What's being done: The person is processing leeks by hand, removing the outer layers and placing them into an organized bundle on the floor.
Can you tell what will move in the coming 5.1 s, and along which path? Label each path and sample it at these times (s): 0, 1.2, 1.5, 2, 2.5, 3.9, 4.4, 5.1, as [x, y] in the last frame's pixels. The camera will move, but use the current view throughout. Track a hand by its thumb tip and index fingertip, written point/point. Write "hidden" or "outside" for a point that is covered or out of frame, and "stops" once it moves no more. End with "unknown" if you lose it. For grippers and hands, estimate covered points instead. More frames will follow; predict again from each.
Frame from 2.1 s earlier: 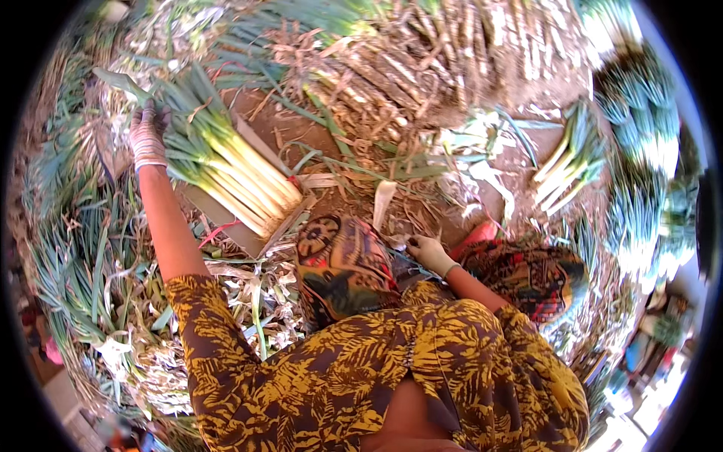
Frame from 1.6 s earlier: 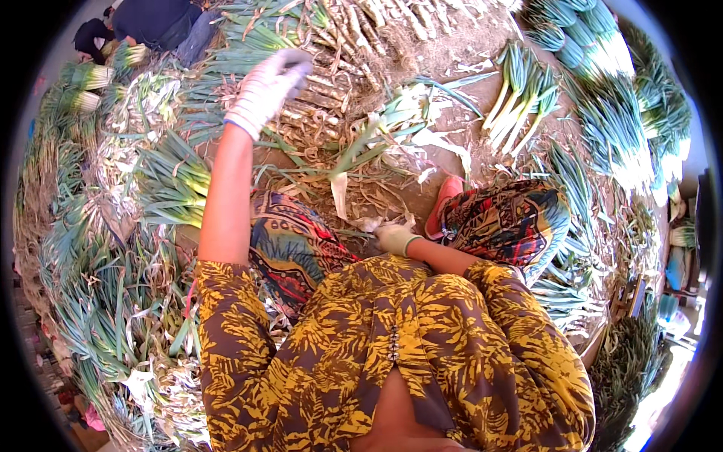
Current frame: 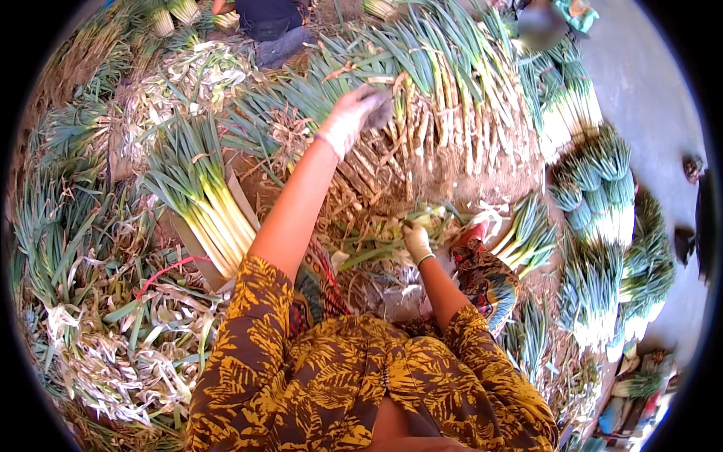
leek with green leaves: [400, 113] [389, 155] [351, 139] [366, 126] [399, 88] [180, 162] [210, 226] hidden
thick leek with fanned leaves: hidden hidden [394, 151] [394, 151] [394, 151] [394, 151] [394, 151] [370, 167]
left hand: [383, 95]/[391, 94] [386, 116]/[390, 118] [336, 88]/[340, 89] [352, 99]/[353, 103] [390, 141]/[378, 158] [177, 145]/[173, 142] [225, 232]/[212, 230] [377, 133]/[380, 123]
right hand: [401, 225]/[402, 223] [399, 140]/[406, 141] [364, 215]/[373, 219] [393, 193]/[384, 200] [420, 156]/[416, 161] [404, 289]/[411, 277] [428, 237]/[440, 221] [409, 220]/[420, 211]

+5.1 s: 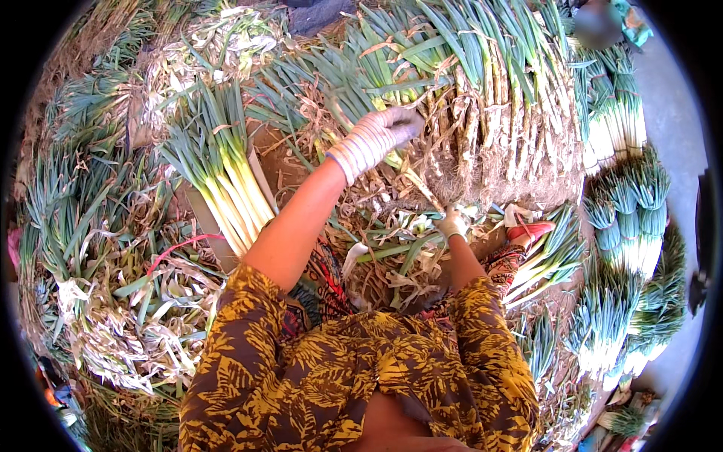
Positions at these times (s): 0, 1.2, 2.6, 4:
thick leek with fanned leaves: [401, 167] [375, 149] [407, 160] [328, 139]
left hand: [413, 133]/[418, 122] [373, 87]/[375, 84] [413, 99]/[421, 100] [326, 68]/[337, 72]
right hand: [435, 219]/[448, 211] [389, 210]/[392, 213] [412, 127]/[424, 118] [405, 282]/[414, 274]

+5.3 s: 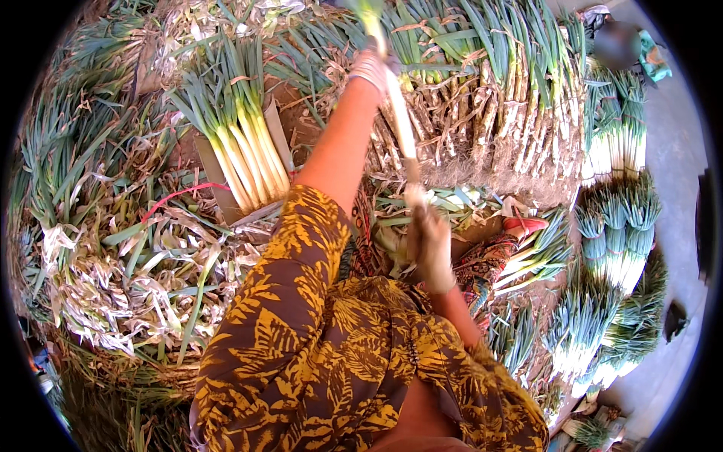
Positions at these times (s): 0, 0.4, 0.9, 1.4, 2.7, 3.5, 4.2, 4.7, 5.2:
thick leek with fanned leaves: [393, 85] [403, 63] [414, 51] [417, 81] [393, 68] [271, 38] [264, 127] stops
left hand: [370, 36]/[389, 47] [400, 37]/[398, 38] [415, 39]/[416, 41] [408, 40]/[418, 45] [376, 25]/[387, 32] [286, 51]/[285, 47] [283, 151]/[276, 151] [285, 159]/[268, 142] [280, 150]/[270, 151]
right hand: [421, 208]/[411, 208] [449, 170]/[445, 166] [442, 109]/[456, 115] [436, 128]/[425, 136] [444, 200]/[441, 199] [402, 225]/[402, 216] [393, 255]/[394, 246] [387, 253]/[388, 244] [387, 250]/[390, 243]

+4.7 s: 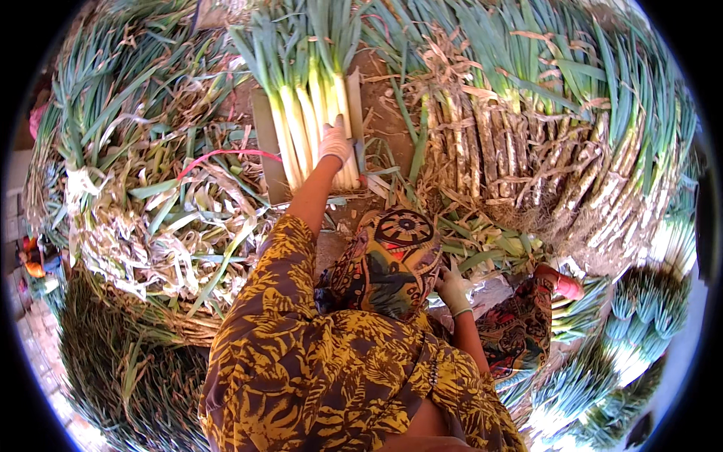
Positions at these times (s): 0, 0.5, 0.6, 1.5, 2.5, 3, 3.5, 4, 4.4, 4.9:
thick leek with fanned leaves: [341, 102] [335, 100] [327, 90] [328, 99] hidden hidden hidden hidden hidden hidden
leek with dry brown skin: hidden hidden hidden [503, 147] [508, 203] [465, 214] stops
long leek with green leaves: hidden hidden hidden hidden [639, 192] [630, 172] [625, 264] [596, 258] [580, 210] [600, 240]
left hand: [352, 140]/[337, 115] [349, 129]/[338, 126] [340, 117]/[330, 112] [316, 135]/[300, 109] [546, 193]/[552, 177] [546, 176]/[547, 158] [575, 155]/[561, 164] [579, 146]/[580, 143] [567, 101]/[567, 115] [561, 74]/[576, 113]
right hand: [432, 276]/[436, 266] [432, 272]/[437, 264] [433, 272]/[438, 262] [513, 170]/[525, 158] [524, 211]/[536, 205] [577, 175]/[580, 176] [471, 270]/[482, 273] [565, 184]/[571, 177] [509, 219]/[512, 214] [500, 260]/[485, 242]

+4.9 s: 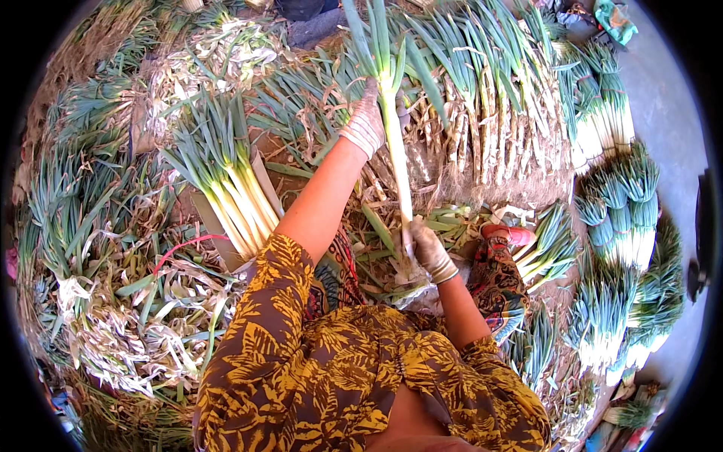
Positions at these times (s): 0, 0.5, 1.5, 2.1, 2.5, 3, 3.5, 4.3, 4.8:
long leek with green leaves: [393, 130] [397, 128] [399, 143] [370, 140] [350, 136] [374, 127] [357, 143] [352, 110] [385, 95]
left hand: [368, 72]/[396, 89] [370, 80]/[375, 83] [392, 78]/[419, 79] [354, 68]/[374, 78] [309, 63]/[321, 60] [371, 82]/[375, 89] [343, 77]/[351, 87] [348, 68]/[350, 74] [409, 114]/[400, 99]
right hand: [412, 226]/[399, 223] [419, 223]/[414, 221] [417, 230]/[416, 228] [416, 173]/[420, 172] [432, 271]/[434, 260] [406, 181]/[404, 168] [400, 212]/[404, 212] [405, 221]/[422, 197] [419, 165]/[409, 171]

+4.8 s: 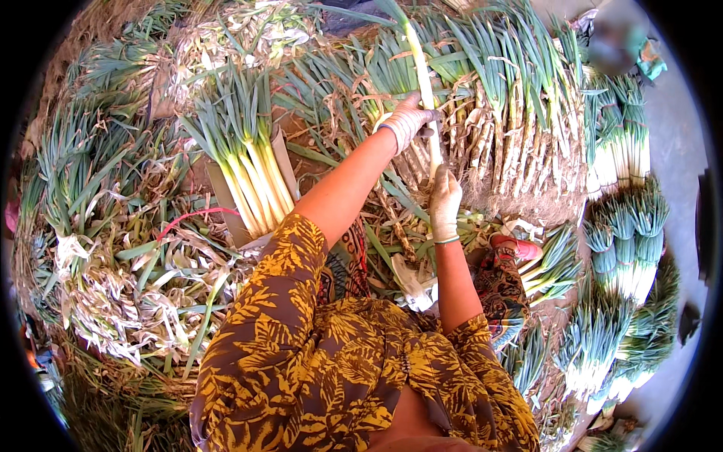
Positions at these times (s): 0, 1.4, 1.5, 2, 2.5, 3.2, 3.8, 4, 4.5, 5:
long leek with green leaves: [426, 90] [256, 131] [253, 123] [221, 122] [241, 172] hidden hidden hidden hidden hidden
thin leek with brown stalk: hidden hidden hidden hidden hidden [511, 129] [496, 130] [472, 138] [472, 138] hidden
thick leek with dirty stalk: hidden hidden hidden hidden hidden [539, 126] [539, 126] [524, 128] [547, 123] [474, 163]
left hand: [439, 113]/[432, 97] [264, 132]/[261, 128] [257, 124]/[253, 119] [238, 143]/[225, 133] [259, 194]/[249, 190] [340, 122]/[340, 99] [453, 157]/[455, 146] [451, 154]/[449, 143] [457, 142]/[445, 132] [446, 104]/[456, 115]
right hand: [442, 165]/[432, 169] [331, 167]/[329, 158] [312, 173]/[310, 163] [402, 267]/[407, 269] [406, 287]/[409, 287] [498, 164]/[504, 159] [460, 178]/[464, 176] [469, 162]/[484, 159] [457, 185]/[463, 181] [449, 134]/[454, 132]

